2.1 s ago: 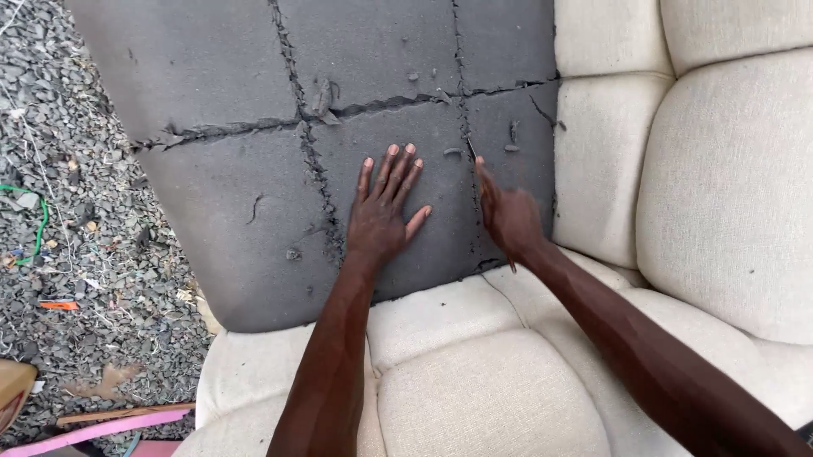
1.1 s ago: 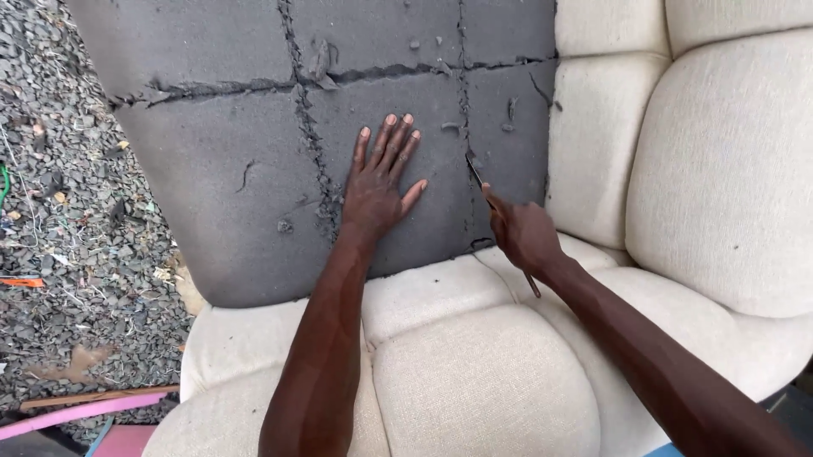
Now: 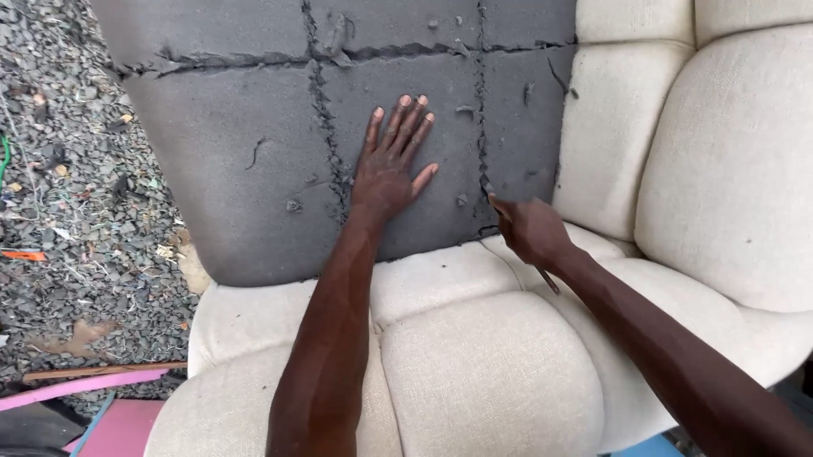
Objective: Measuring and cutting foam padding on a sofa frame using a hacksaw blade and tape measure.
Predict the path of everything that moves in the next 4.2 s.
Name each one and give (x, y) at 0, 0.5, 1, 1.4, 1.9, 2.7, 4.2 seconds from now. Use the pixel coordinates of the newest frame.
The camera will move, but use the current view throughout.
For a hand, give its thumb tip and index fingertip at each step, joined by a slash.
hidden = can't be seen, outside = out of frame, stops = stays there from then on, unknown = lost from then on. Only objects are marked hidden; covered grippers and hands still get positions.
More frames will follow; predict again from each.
hacksaw blade with orange tip: (513, 231) (516, 240) (519, 254) (520, 257) (514, 255) (519, 259) (490, 412)
left hand: (441, 166)/(432, 115) (439, 164)/(431, 113) (435, 161)/(428, 109) (440, 160)/(433, 108) (436, 159)/(430, 107) (436, 160)/(428, 109) outside
right hand: (503, 219)/(489, 203) (513, 239)/(498, 220) (519, 251)/(492, 230) (516, 248)/(511, 249) (504, 243)/(478, 229) (480, 239)/(474, 234) (490, 452)/(488, 438)

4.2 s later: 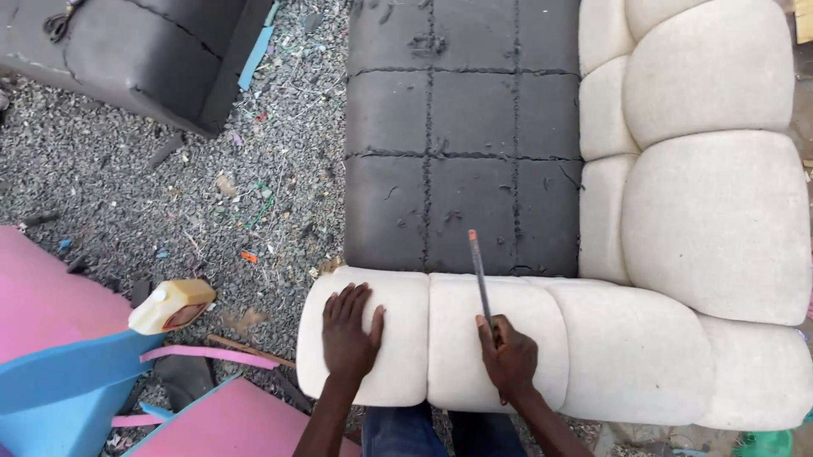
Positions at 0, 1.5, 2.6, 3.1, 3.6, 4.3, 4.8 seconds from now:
hacksaw blade with orange tip: (485, 305) (372, 272) outside outside outside outside outside
left hand: (379, 307)/(370, 290) (171, 243)/(170, 218) outside outside outside outside unknown
right hand: (481, 322)/(485, 333) (361, 275)/(361, 305) outside outside outside outside outside

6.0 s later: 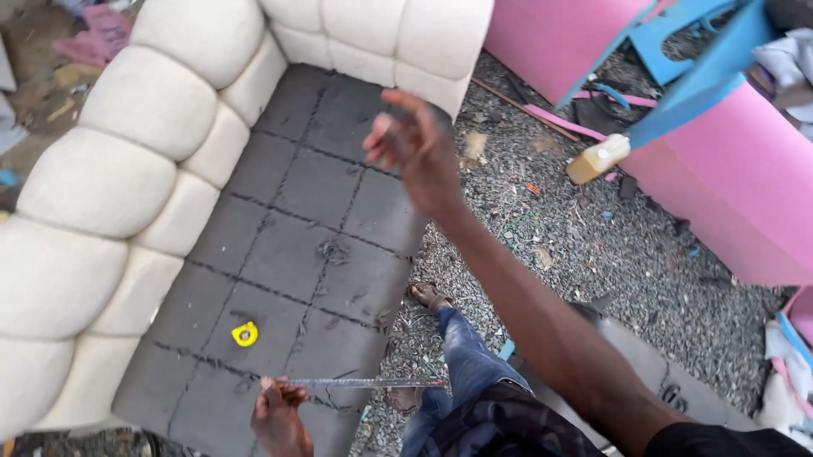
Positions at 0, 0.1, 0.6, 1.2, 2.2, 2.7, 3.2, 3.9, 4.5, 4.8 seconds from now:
hacksaw blade with orange tip: (362, 383) (369, 382) (345, 387) (366, 215) (393, 183) (392, 247) (414, 366) (431, 176) (458, 71) (439, 150)
left hand: (264, 378)/(287, 382) (267, 378)/(290, 379) (248, 388)/(279, 384) (322, 322)/(313, 327) (403, 231)/(401, 235) (406, 272)/(403, 280) (427, 353)/(428, 352) (414, 367)/(410, 368) (443, 256)/(441, 259) (449, 250)/(444, 254)
right hand: (397, 143)/(375, 122) (364, 164)/(358, 164) (400, 373)/(406, 379) (411, 219)/(425, 233) (429, 185)/(437, 196) (432, 235)/(435, 239) (464, 325)/(466, 323) (459, 129)/(461, 138) (492, 68)/(488, 74) (478, 134)/(473, 140)

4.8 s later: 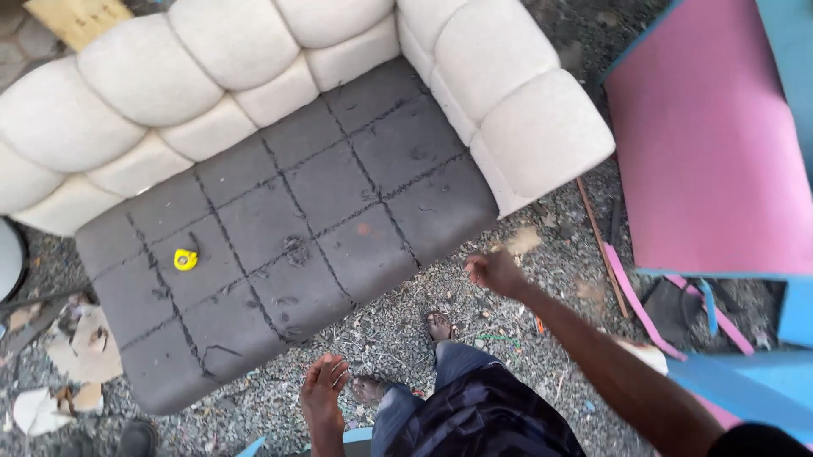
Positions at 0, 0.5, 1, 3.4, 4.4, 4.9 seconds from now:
hacksaw blade with orange tip: (426, 249) (330, 374) (243, 449) (136, 353) (166, 349) (174, 348)
left hand: (327, 358)/(330, 353) (310, 372)/(314, 366) (241, 451)/(249, 437) outside (214, 328)/(222, 326) (250, 335)/(256, 335)
right hand: (471, 265)/(466, 264) (369, 356)/(362, 353) (272, 435)/(282, 439) (142, 385)/(171, 401) (154, 330)/(165, 329) (174, 342)/(186, 340)

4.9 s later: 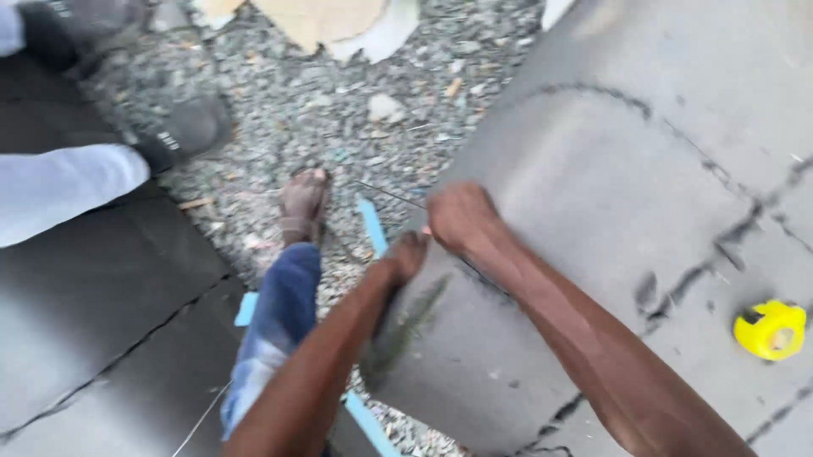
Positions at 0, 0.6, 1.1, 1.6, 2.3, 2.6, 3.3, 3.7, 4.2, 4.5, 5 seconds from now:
hacksaw blade with orange tip: (417, 206) (427, 190) (412, 187) (415, 229) (470, 207) (469, 206) (472, 206) (449, 216) (423, 223) (428, 245) (428, 264)
left hand: (428, 241)/(421, 235) (407, 265)/(407, 263) (390, 281)/(399, 286) (390, 284)/(392, 309) (374, 295)/(382, 298) (380, 299)/(390, 311) (377, 296)/(388, 290) (398, 282)/(410, 274) (407, 267)/(426, 255) (404, 262)/(429, 264) (403, 270)/(422, 267)
right hand: (433, 206)/(440, 221) (418, 203)/(443, 220) (434, 214)/(439, 236) (422, 227)/(419, 215) (474, 195)/(482, 200) (484, 190)/(492, 181) (482, 206)/(479, 202) (449, 221)/(451, 218) (429, 233)/(433, 231) (433, 255)/(440, 252) (431, 268)/(433, 254)

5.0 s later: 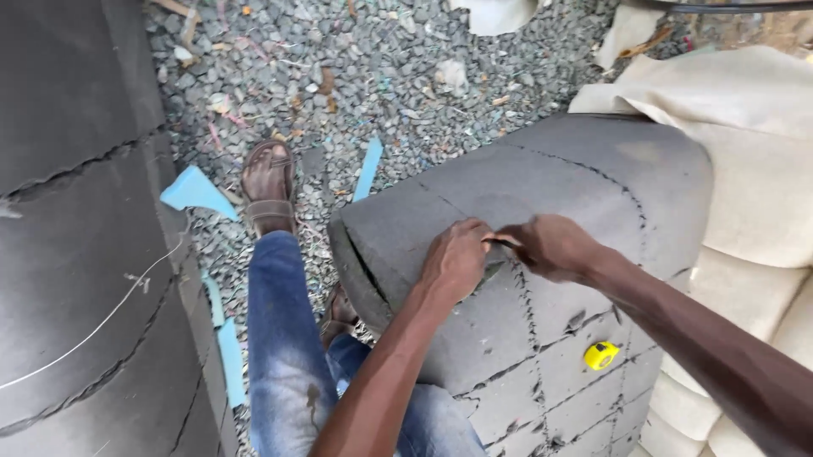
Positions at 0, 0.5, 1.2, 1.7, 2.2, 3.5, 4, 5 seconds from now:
hacksaw blade with orange tip: (503, 242) (519, 253) (559, 327) (551, 339) (568, 402) (555, 143) (532, 157) (548, 164)
left hand: (483, 238)/(492, 242) (496, 257)/(490, 258) (494, 286)/(493, 270) (518, 326)/(519, 301) (514, 319)/(504, 302) (607, 254)/(555, 187) (602, 245)/(553, 189) (593, 250)/(550, 191)
right hand: (515, 248)/(504, 236) (526, 271)/(518, 259) (581, 360)/(565, 337) (568, 370)/(555, 345) (594, 449)/(591, 418) (568, 151)/(556, 159) (552, 162)/(552, 171) (555, 168)/(559, 181)

